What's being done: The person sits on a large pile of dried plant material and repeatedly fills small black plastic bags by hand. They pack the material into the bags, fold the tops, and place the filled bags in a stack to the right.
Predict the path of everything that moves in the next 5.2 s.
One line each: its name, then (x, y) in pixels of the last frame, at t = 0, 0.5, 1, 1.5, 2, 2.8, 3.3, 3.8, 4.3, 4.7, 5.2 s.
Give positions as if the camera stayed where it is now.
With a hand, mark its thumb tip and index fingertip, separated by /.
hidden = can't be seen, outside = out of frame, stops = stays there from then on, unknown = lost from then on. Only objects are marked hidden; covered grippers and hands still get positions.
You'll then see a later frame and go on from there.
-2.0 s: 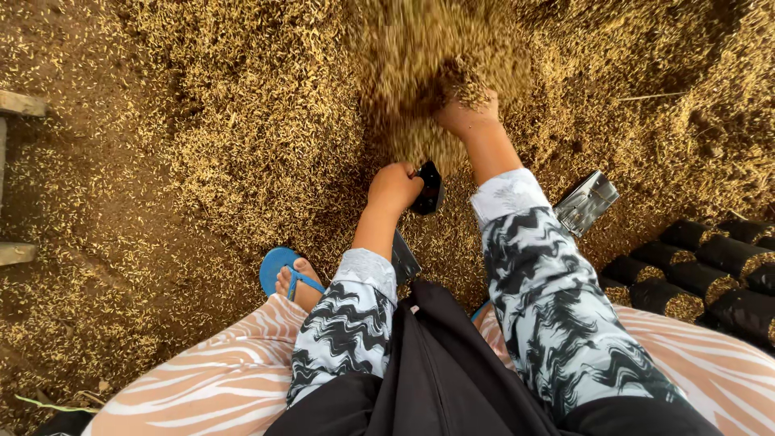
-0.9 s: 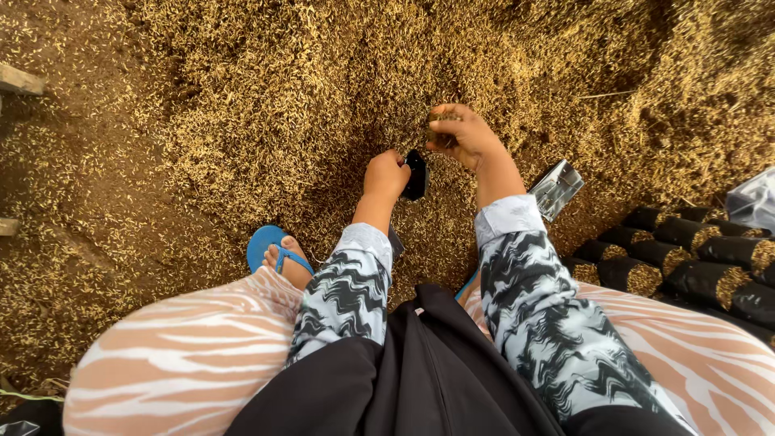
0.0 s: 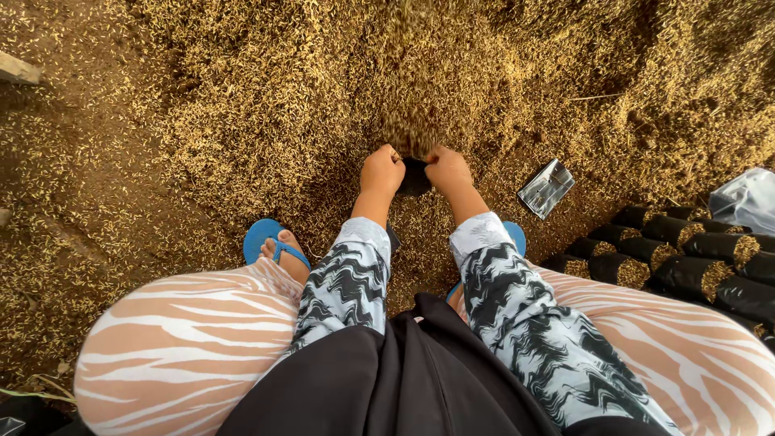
left hand: (398, 162)/(395, 161) (402, 157)/(395, 157) (405, 180)/(393, 179) (401, 176)/(396, 177) (399, 180)/(397, 182) (406, 166)/(403, 163) (404, 181)/(397, 178) (396, 173)/(397, 174) (402, 177)/(389, 174) (406, 189)/(391, 178) (405, 175)/(391, 170)
right hand: (430, 166)/(433, 155) (427, 145)/(425, 104) (435, 142)/(438, 127) (428, 173)/(413, 167) (419, 198)/(410, 182) (418, 186)/(440, 182) (429, 177)/(423, 170) (416, 207)/(411, 184) (423, 168)/(436, 160) (431, 161)/(441, 152) (411, 144)/(403, 117)

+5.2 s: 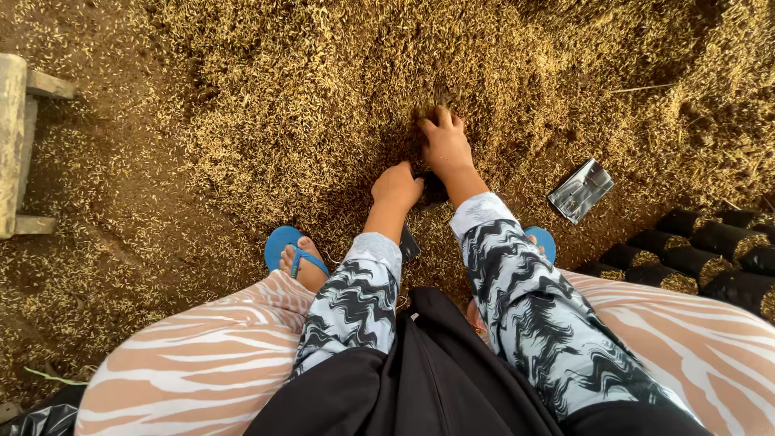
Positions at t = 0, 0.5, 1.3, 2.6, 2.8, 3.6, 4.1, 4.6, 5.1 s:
left hand: (421, 182)/(407, 176) (429, 195)/(405, 188) (419, 193)/(416, 193) (420, 179)/(407, 175) (419, 176)/(409, 174) (414, 175)/(411, 175) (419, 188)/(409, 189) (411, 185)/(406, 179) (417, 183)/(407, 179)
right hand: (428, 148)/(420, 121) (441, 157)/(438, 145) (440, 204)/(428, 181) (457, 164)/(453, 151) (441, 182)/(432, 170) (432, 211)/(422, 181) (449, 194)/(433, 187) (453, 149)/(470, 139) (413, 139)/(418, 95)

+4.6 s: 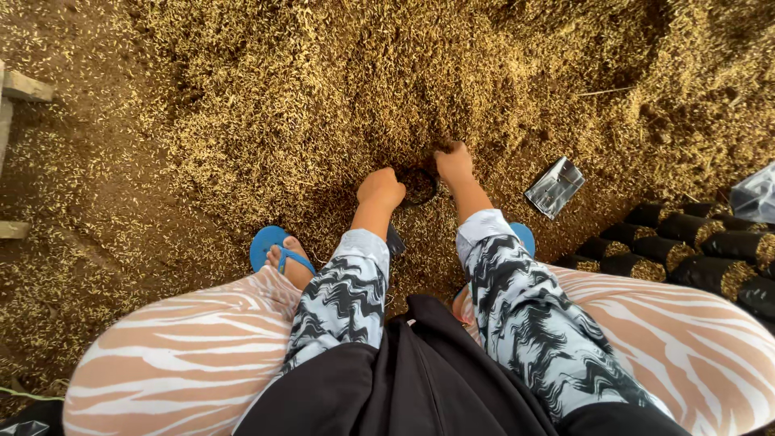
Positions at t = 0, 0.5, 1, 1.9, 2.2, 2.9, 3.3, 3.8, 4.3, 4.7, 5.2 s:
left hand: (398, 188)/(392, 182) (404, 185)/(394, 182) (405, 182)/(395, 179) (403, 178)/(401, 179) (406, 173)/(402, 169) (407, 174)/(397, 175) (407, 183)/(399, 180) (403, 180)/(403, 183) (411, 172)/(406, 175) (412, 174)/(406, 176) (409, 182)/(398, 188)
right hand: (437, 154)/(453, 144) (399, 143)/(402, 101) (422, 153)/(420, 142) (429, 204)/(415, 189) (435, 161)/(428, 153) (423, 156)/(426, 139) (423, 183)/(419, 173) (408, 226)/(421, 184) (432, 178)/(432, 168) (423, 174)/(427, 168) (429, 210)/(419, 183)

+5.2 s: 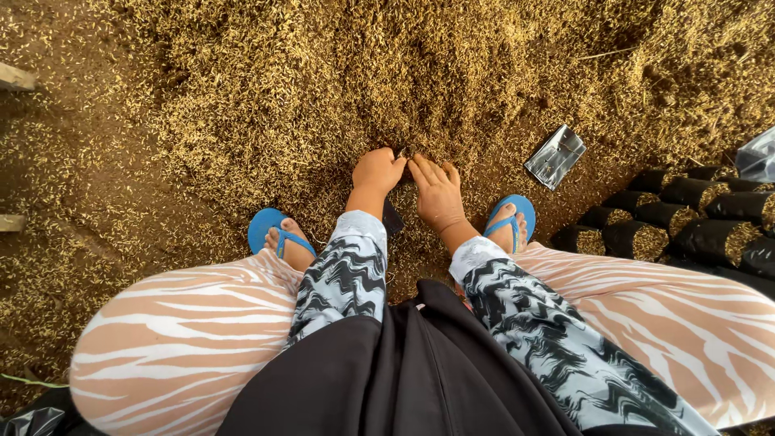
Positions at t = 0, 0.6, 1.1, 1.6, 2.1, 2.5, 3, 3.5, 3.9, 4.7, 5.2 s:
right hand: (423, 187)/(411, 160) (430, 151)/(432, 136) (419, 148)/(416, 143) (409, 181)/(404, 157) (411, 191)/(408, 167) (416, 151)/(417, 144) (415, 163)/(429, 156) (417, 169)/(432, 158) (415, 176)/(432, 157) (410, 157)/(420, 149) (425, 165)/(434, 156)

